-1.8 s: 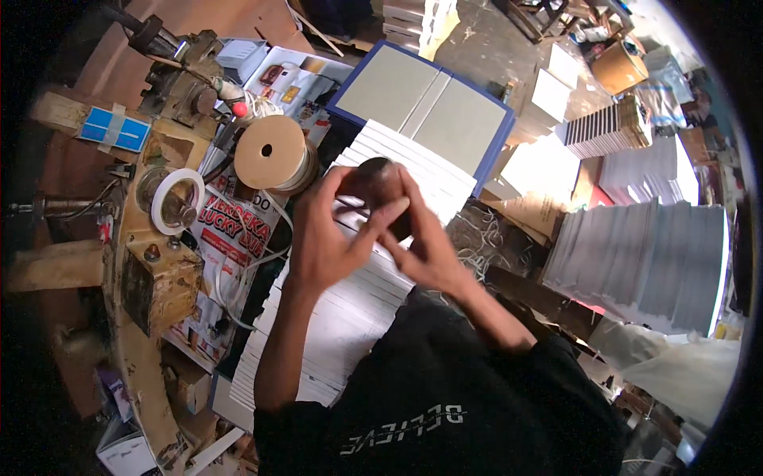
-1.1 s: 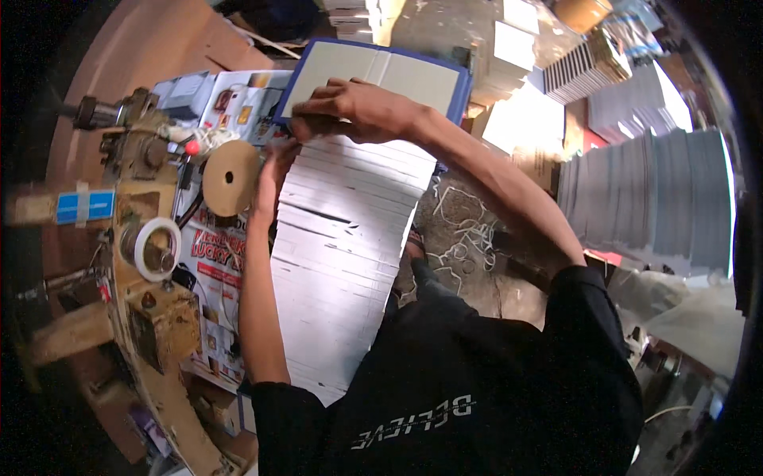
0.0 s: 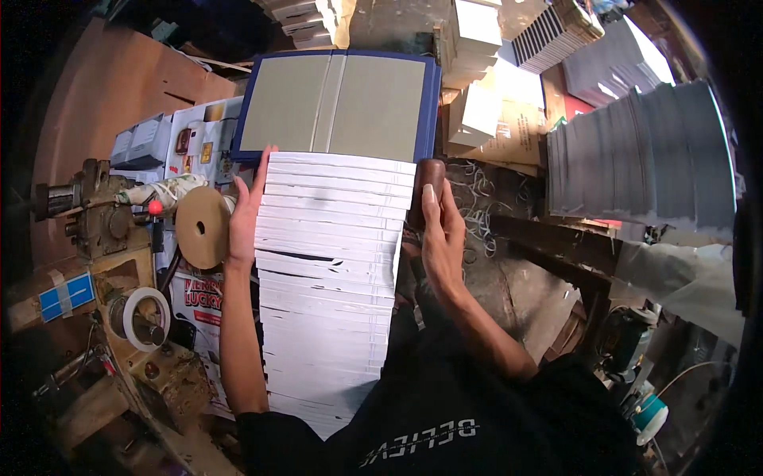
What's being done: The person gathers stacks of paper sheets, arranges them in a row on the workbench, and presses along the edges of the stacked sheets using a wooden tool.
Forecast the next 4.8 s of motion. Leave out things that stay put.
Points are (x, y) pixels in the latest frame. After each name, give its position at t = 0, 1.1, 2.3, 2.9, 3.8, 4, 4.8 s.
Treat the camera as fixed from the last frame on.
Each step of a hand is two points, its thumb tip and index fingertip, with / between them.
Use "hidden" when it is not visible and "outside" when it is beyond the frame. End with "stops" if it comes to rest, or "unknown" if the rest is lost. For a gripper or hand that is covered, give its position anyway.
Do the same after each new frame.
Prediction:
dark brown wooden block: (427, 190) (423, 221) (433, 235) (454, 164) (432, 272) (435, 282) (425, 293)
left hand: (236, 175)/(273, 147) (228, 181)/(270, 154) (222, 208)/(252, 174) (289, 179)/(273, 134) (253, 217)/(275, 201) (248, 222)/(280, 210) (253, 251)/(286, 236)
right hand: (438, 191)/(432, 174) (426, 223)/(428, 203) (440, 233)/(435, 214) (450, 173)/(482, 139) (438, 276)/(429, 260) (431, 287)/(429, 266) (430, 300)/(428, 279)

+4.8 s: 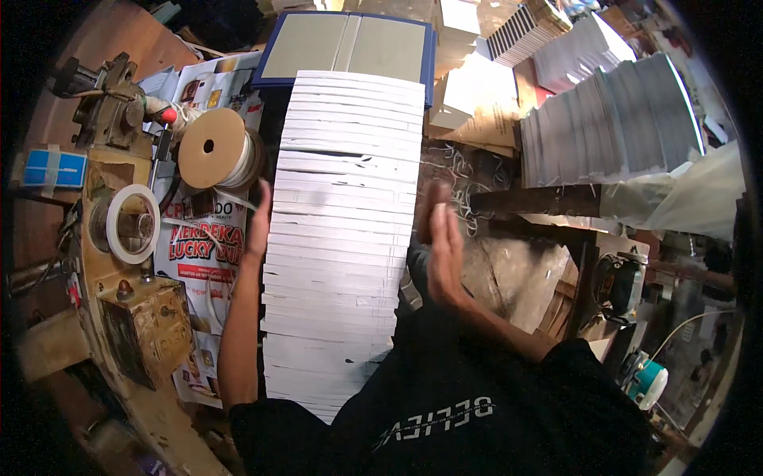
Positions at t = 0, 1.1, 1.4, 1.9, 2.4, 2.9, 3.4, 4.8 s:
dark brown wooden block: (434, 208) (421, 225) (434, 243) (423, 271) (384, 290) (384, 304) (397, 329) (398, 404)
left hand: (255, 178)/(287, 171) (234, 199)/(267, 181) (250, 212)/(266, 191) (217, 240)/(251, 218) (232, 248)/(235, 225) (231, 248)/(235, 228) (237, 277)/(253, 251) (238, 355)/(263, 329)
right hand: (441, 207)/(434, 199) (432, 228)/(426, 215) (438, 243)/(423, 231) (434, 272)/(417, 254) (415, 295)/(398, 276) (418, 314)/(411, 291) (409, 337)/(410, 312) (402, 412)/(401, 389)

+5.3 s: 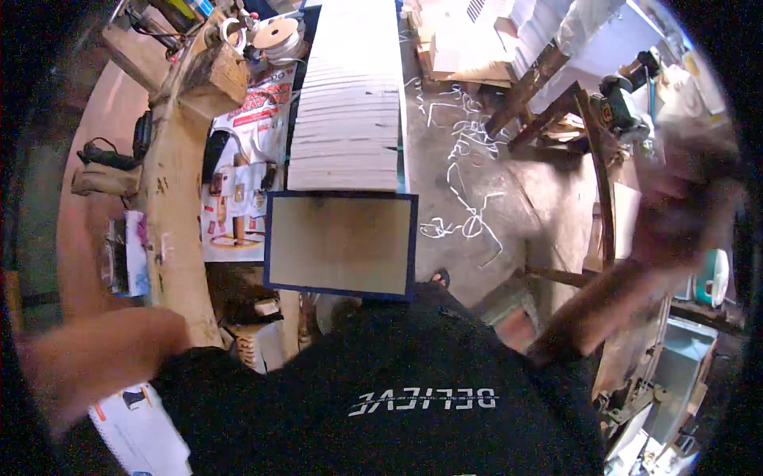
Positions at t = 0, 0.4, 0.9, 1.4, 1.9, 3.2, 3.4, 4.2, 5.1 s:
dark brown wooden block: (685, 167) (614, 152) (484, 149) (393, 140) (450, 121) (510, 244) (516, 265) (514, 167) (277, 179)
left hand: (114, 263)/(128, 147) (344, 473)/(443, 408) (203, 128)/(207, 78) (340, 139)/(326, 114) (303, 125)/(313, 111) (245, 244)/(224, 245) (323, 295)/(310, 295) (353, 295)/(355, 293) (430, 186)/(413, 200)
right hand: (618, 179)/(610, 174) (643, 253)/(641, 255) (487, 132)/(484, 139) (395, 165)/(402, 125) (446, 118)/(444, 118) (514, 237)/(516, 224) (516, 259)/(515, 245) (506, 155)/(501, 152) (289, 179)/(278, 181)

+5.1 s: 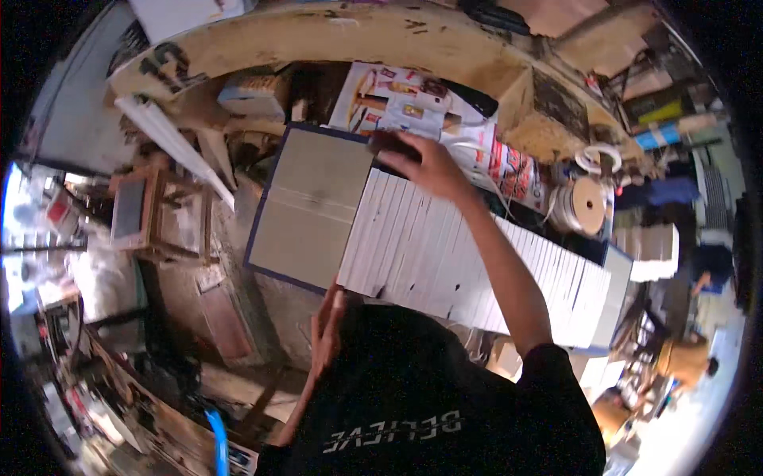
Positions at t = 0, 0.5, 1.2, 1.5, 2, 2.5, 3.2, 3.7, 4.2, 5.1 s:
dark brown wooden block: (393, 146) (389, 151) (359, 180) (372, 167) (363, 244) (393, 154) (399, 166) (407, 162) (430, 168) (464, 185)
left hand: (351, 302)/(343, 280) (352, 309)/(343, 280) (383, 258)/(340, 247) (384, 258)/(343, 248) (350, 307)/(341, 274) (359, 306)/(342, 284) unknown
right hand: (387, 161)/(394, 146) (383, 158)/(377, 153) (365, 183)/(352, 156) (372, 169)/(364, 143) (373, 249)/(356, 221) (389, 164)/(386, 152) (389, 163)/(390, 150) (406, 162)/(400, 154) (431, 170)/(423, 165) (466, 184)/(454, 176)

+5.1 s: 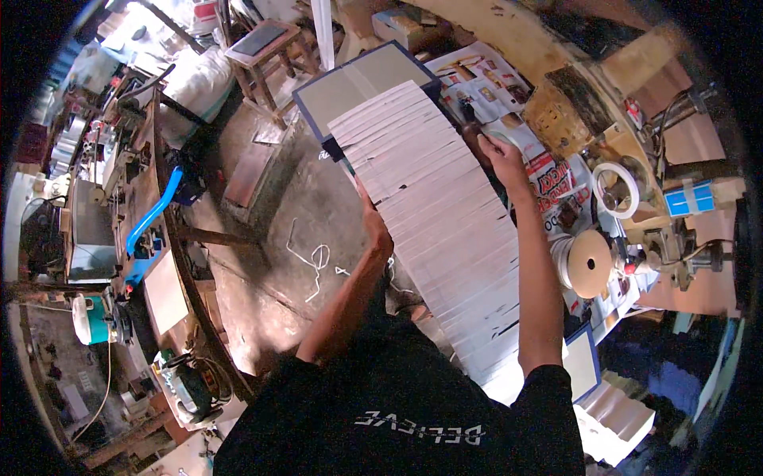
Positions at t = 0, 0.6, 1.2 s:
dark brown wooden block: (479, 144) (491, 174) (511, 186)
left hand: (366, 188)/(362, 175) (365, 195)/(377, 183) (371, 205)/(386, 197)
right hand: (478, 137)/(478, 136) (493, 166)/(495, 168) (512, 183)/(516, 176)

